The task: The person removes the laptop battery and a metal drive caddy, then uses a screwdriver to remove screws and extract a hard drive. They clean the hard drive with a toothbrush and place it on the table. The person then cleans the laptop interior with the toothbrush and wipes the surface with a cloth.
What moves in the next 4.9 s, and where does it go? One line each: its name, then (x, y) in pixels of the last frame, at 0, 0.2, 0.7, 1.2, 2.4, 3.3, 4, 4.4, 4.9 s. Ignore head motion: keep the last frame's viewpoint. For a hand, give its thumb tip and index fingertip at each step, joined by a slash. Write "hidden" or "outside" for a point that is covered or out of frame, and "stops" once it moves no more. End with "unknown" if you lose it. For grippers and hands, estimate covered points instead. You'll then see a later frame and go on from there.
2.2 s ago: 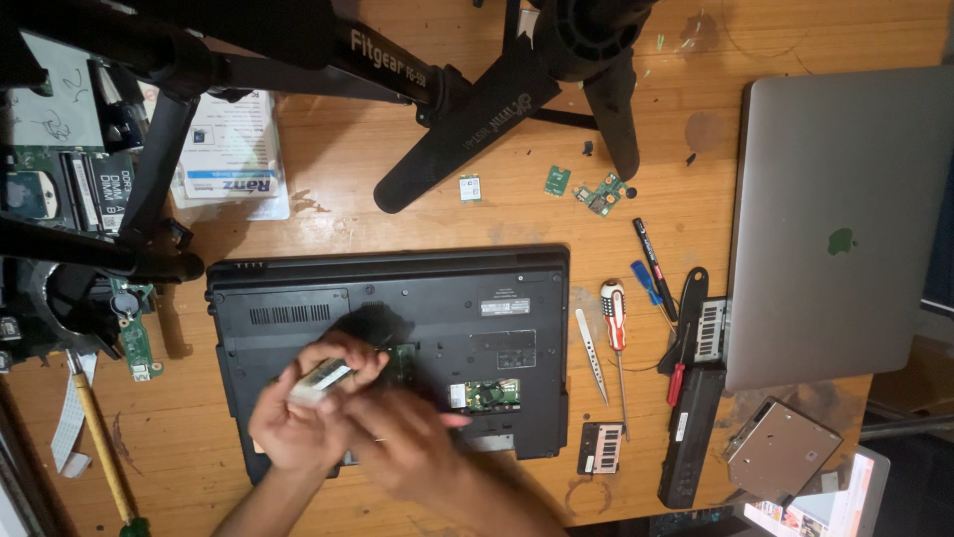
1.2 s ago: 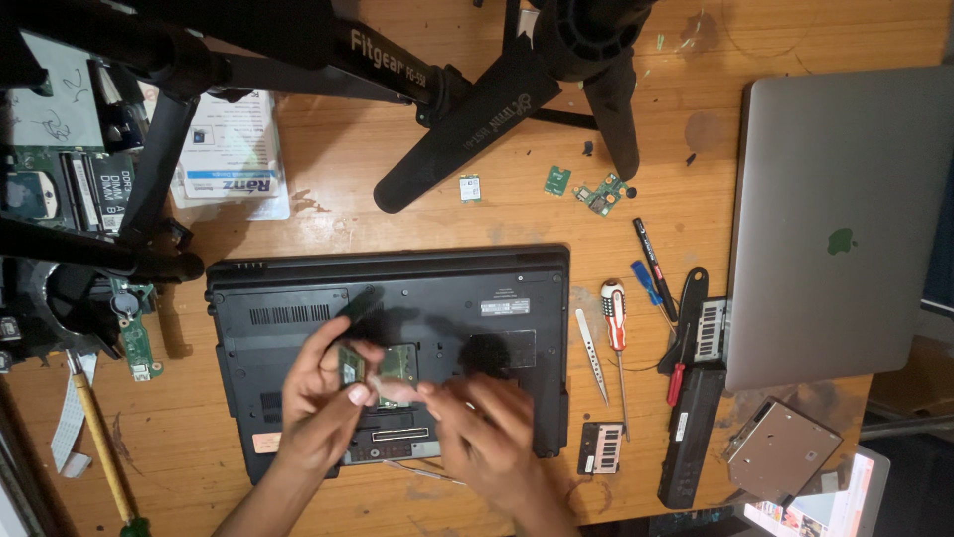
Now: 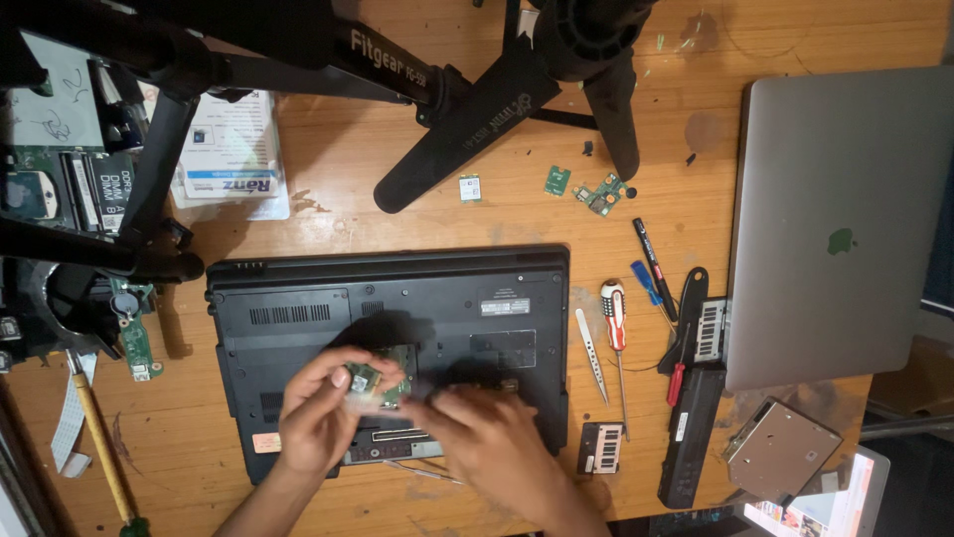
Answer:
right hand: (441, 426)/(409, 401) (435, 415)/(419, 395) (441, 410)/(420, 392) (441, 408)/(429, 392) (453, 404)/(432, 387) (437, 410)/(413, 400) (438, 413)/(409, 405) (432, 423)/(407, 413) (437, 432)/(407, 418)

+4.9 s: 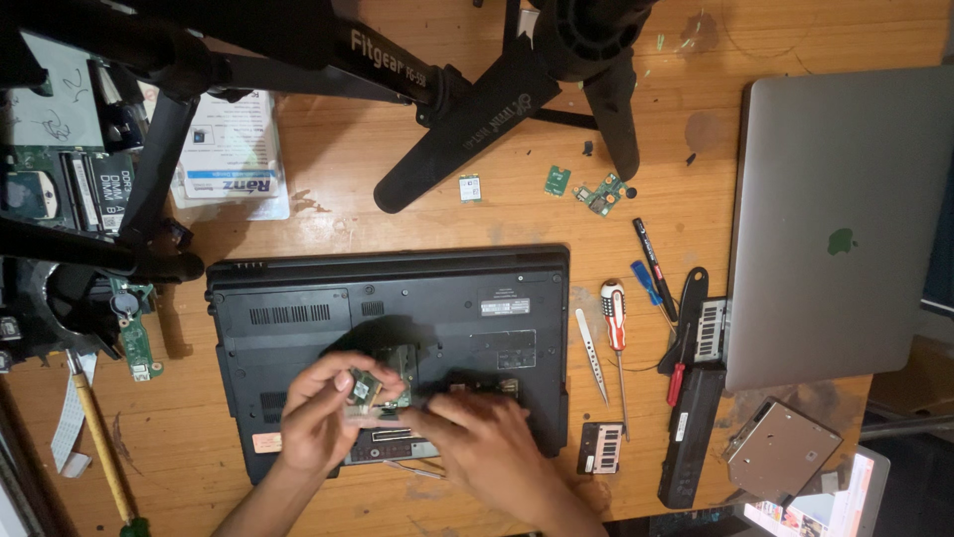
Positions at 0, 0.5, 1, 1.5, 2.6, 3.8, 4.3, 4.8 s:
pink toothbrush: (408, 422) (415, 415) (420, 411) (429, 406) (422, 418) (459, 401) (442, 397) (454, 396)
left hand: (343, 377)/(370, 363) (339, 375)/(368, 362) (341, 377)/(370, 366) (342, 378)/(370, 366) (341, 377)/(368, 362) (345, 378)/(374, 361) (312, 387)/(391, 358) (335, 404)/(384, 356)
right hand: (437, 432)/(407, 418) (436, 417)/(413, 411) (442, 412)/(426, 406) (457, 412)/(429, 397) (445, 414)/(424, 407) (479, 406)/(469, 392) (448, 405)/(444, 390) (471, 398)/(471, 382)

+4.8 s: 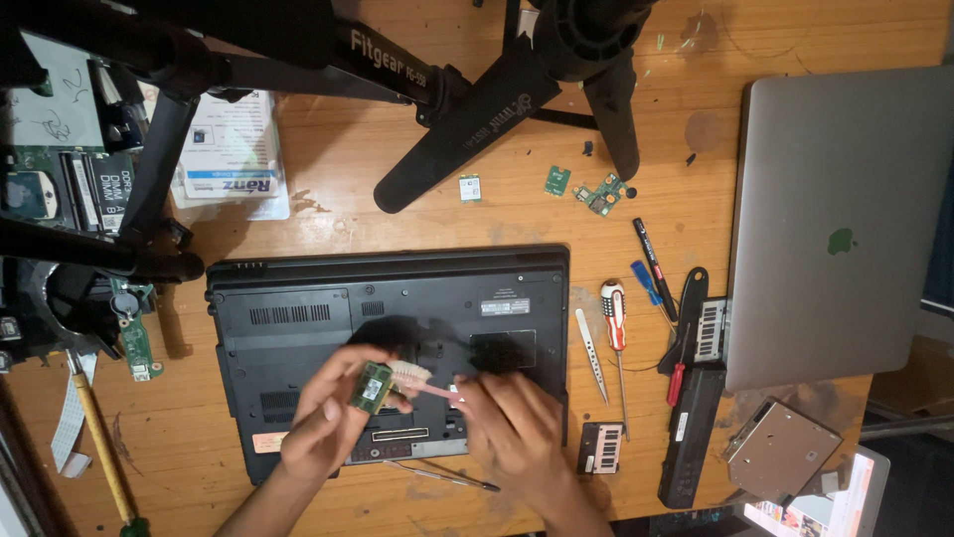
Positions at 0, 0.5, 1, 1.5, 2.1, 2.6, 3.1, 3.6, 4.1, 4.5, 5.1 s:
green RAM module: (371, 388) (374, 397) (366, 428) (396, 431) (626, 437) (609, 446) stops
pink toothbrush: (455, 395) (471, 382) (587, 367) (613, 365) stops
red and white screwdriver: (616, 334) (616, 334) (616, 334) (616, 334) (616, 334) (616, 334) (616, 334) (616, 334) (616, 334) (708, 348) (819, 427)
left hand: (335, 404)/(384, 356) (361, 397)/(385, 373) (356, 419)/(376, 410) (393, 433)/(404, 431) (398, 423)/(406, 416) (382, 414)/(384, 398) (225, 361)/(203, 347) (301, 378)/(247, 324) (300, 385)/(252, 327) (269, 384)/(245, 341) (282, 387)/(247, 344)
right hand: (471, 398)/(471, 382) (474, 382)/(481, 362) (573, 359)/(594, 358) (497, 432)/(521, 394) (656, 460)/(659, 451) (651, 463)/(648, 450) (574, 455)/(577, 435) (579, 473)/(583, 459) (625, 370)/(636, 355) (703, 373)/(709, 356) (716, 410)/(737, 385)

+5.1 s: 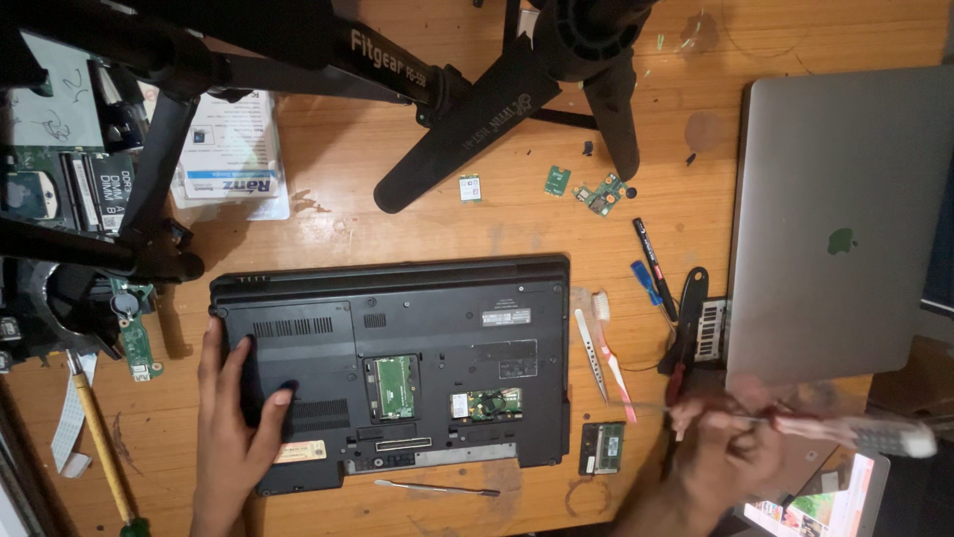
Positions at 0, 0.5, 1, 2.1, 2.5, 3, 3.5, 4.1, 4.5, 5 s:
green RAM module: (610, 447) (610, 447) (614, 444) (398, 390) (396, 391) (394, 390) stops
red and white screwdriver: (820, 428) (637, 334) stops
right hand: (717, 411)/(737, 386) (643, 377)/(657, 363) (613, 458)/(634, 435) (395, 399)/(402, 365) (397, 422)/(389, 363) (397, 415)/(392, 371) (392, 420)/(403, 364) (396, 421)/(400, 375) (415, 411)/(415, 382) (423, 412)/(411, 389)

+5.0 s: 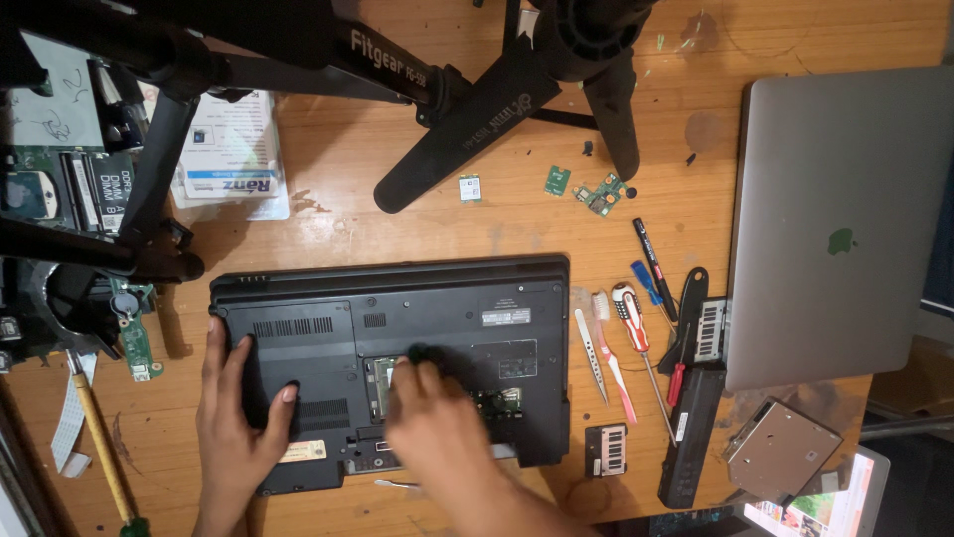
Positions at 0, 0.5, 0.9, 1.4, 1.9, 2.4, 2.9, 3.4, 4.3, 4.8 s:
small black vented cover panel: (605, 450) (605, 450) (605, 450) (605, 450) (605, 450) (605, 450) (605, 450) (605, 450) (600, 452) (638, 481)
right hand: (422, 411)/(410, 387) (493, 434)/(491, 403) (627, 404)/(631, 399) (573, 393)/(566, 385) (575, 403)/(589, 399) (672, 387)/(683, 387) (599, 375)/(618, 369) (720, 389)/(726, 395) (579, 465)/(619, 457) (621, 489)/(640, 461)

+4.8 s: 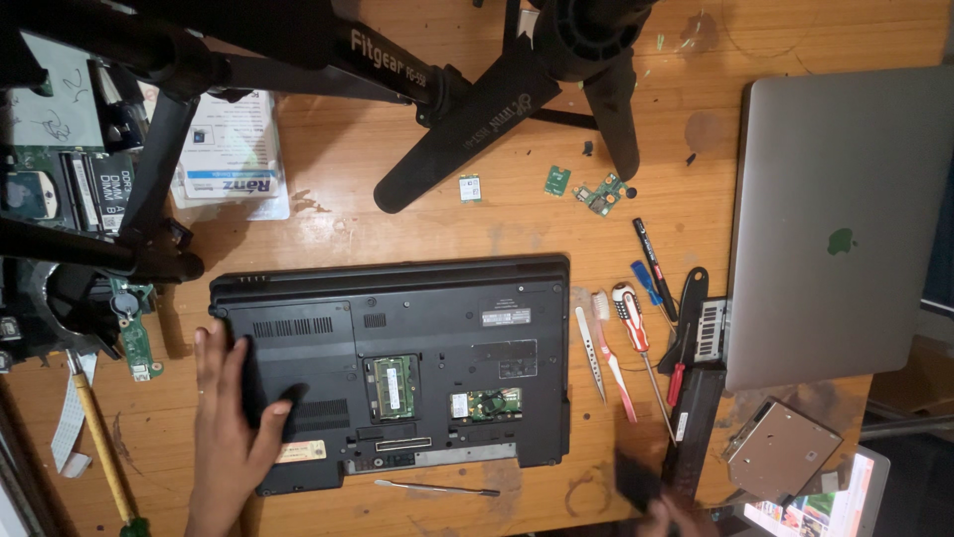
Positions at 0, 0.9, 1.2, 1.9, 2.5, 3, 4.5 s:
small black vented cover panel: (638, 480) (390, 389) stops
left hand: (286, 396)/(242, 343) (294, 392)/(247, 346) (293, 394)/(247, 347) (294, 398)/(216, 342) (385, 433)/(330, 353) (378, 424)/(328, 350) (380, 423)/(333, 353)
right hand: (621, 488)/(639, 461) (404, 407)/(417, 385) (396, 406)/(408, 395) (409, 401)/(419, 382) (404, 403)/(417, 383) (413, 406)/(411, 376) (414, 422)/(407, 368)

